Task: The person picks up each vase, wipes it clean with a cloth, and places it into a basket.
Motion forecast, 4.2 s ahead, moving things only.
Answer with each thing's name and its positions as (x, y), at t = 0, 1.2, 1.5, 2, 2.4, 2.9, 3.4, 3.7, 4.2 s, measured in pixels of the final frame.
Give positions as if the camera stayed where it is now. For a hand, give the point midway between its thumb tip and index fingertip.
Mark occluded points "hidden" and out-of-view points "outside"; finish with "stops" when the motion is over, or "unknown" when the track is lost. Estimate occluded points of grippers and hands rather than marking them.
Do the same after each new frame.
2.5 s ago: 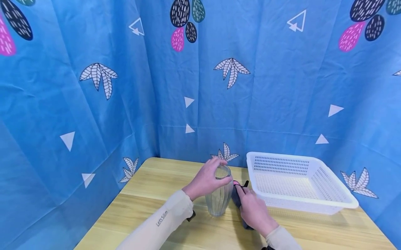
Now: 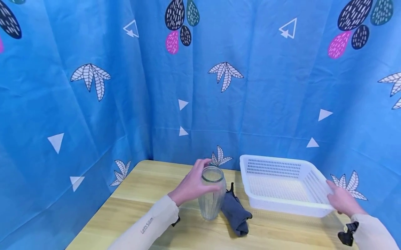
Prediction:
clear ribbed glass vase: (212, 194) (221, 181) (231, 166) (256, 158) (271, 159) (276, 168) (281, 174) (280, 179) (279, 184)
left hand: (214, 175) (219, 171) (230, 155) (262, 148) (278, 150) (285, 162) (283, 176) (282, 180) (280, 186)

